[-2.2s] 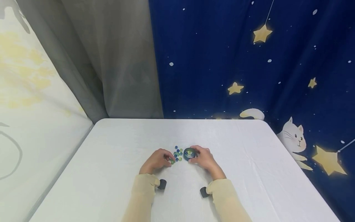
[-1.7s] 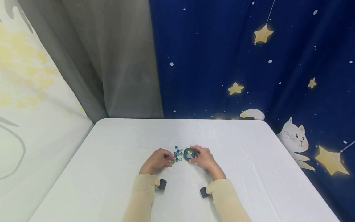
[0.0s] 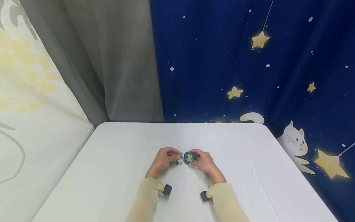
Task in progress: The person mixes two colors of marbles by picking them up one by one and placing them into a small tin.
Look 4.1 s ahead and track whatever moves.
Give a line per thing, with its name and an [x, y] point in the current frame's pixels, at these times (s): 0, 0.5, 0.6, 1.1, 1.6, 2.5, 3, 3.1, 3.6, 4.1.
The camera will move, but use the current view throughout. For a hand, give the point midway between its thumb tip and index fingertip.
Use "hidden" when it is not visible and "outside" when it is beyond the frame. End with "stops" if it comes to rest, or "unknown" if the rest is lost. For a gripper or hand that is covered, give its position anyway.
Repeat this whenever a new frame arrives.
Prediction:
left hand: [177, 156] [181, 152] [181, 151] [184, 152] [182, 152] [176, 156] [173, 159] [173, 160] [171, 161] [170, 162]

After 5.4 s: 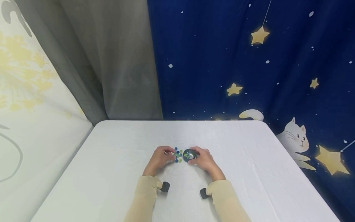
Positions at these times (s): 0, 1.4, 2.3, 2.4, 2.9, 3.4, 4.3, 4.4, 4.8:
green glass marble: [175, 154] [184, 152] [186, 153] hidden hidden hidden hidden hidden hidden
left hand: [172, 156] [180, 152] [183, 150] [183, 150] [179, 150] [174, 151] [171, 154] stops

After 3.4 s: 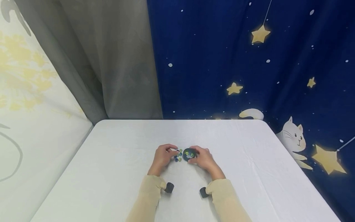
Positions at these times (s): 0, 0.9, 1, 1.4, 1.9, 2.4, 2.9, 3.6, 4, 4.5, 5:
green glass marble: hidden [175, 154] [175, 154] [175, 154] [174, 154] [174, 154] [175, 151] [176, 150] [178, 151] [181, 149] [185, 148]
left hand: [174, 151] [171, 154] [171, 154] [171, 154] [171, 155] [171, 154] [171, 152] [173, 150] [175, 150] [178, 149] [181, 148]

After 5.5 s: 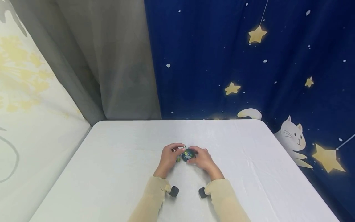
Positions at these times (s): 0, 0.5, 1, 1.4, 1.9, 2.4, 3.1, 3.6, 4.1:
left hand: [182, 148] [182, 148] [181, 149] [177, 149] [174, 151] [174, 156] [173, 160] stops

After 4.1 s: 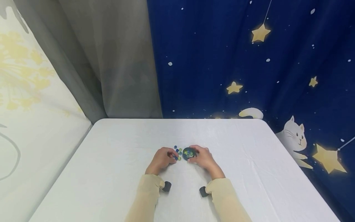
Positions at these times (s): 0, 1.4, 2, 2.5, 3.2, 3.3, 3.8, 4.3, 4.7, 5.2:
blue glass marble: [175, 157] [179, 153] [181, 149] [182, 148] [184, 147] [184, 146] [186, 147] hidden hidden hidden
left hand: [173, 160] [175, 153] [177, 150] [179, 149] [181, 148] [181, 148] [182, 147] [183, 147] [181, 147] [176, 149]

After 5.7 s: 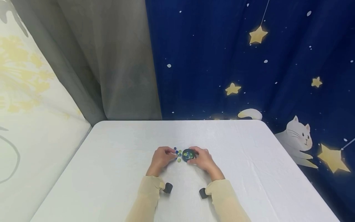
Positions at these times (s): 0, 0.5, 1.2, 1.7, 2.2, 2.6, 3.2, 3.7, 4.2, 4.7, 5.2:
blue glass marble: [176, 158] [176, 158] [176, 157] [177, 153] [180, 150] [183, 149] [185, 149] [186, 150] hidden hidden hidden
left hand: [172, 155] [172, 158] [172, 159] [173, 155] [175, 151] [179, 150] [182, 149] [183, 150] [179, 150] [176, 153] [175, 158]

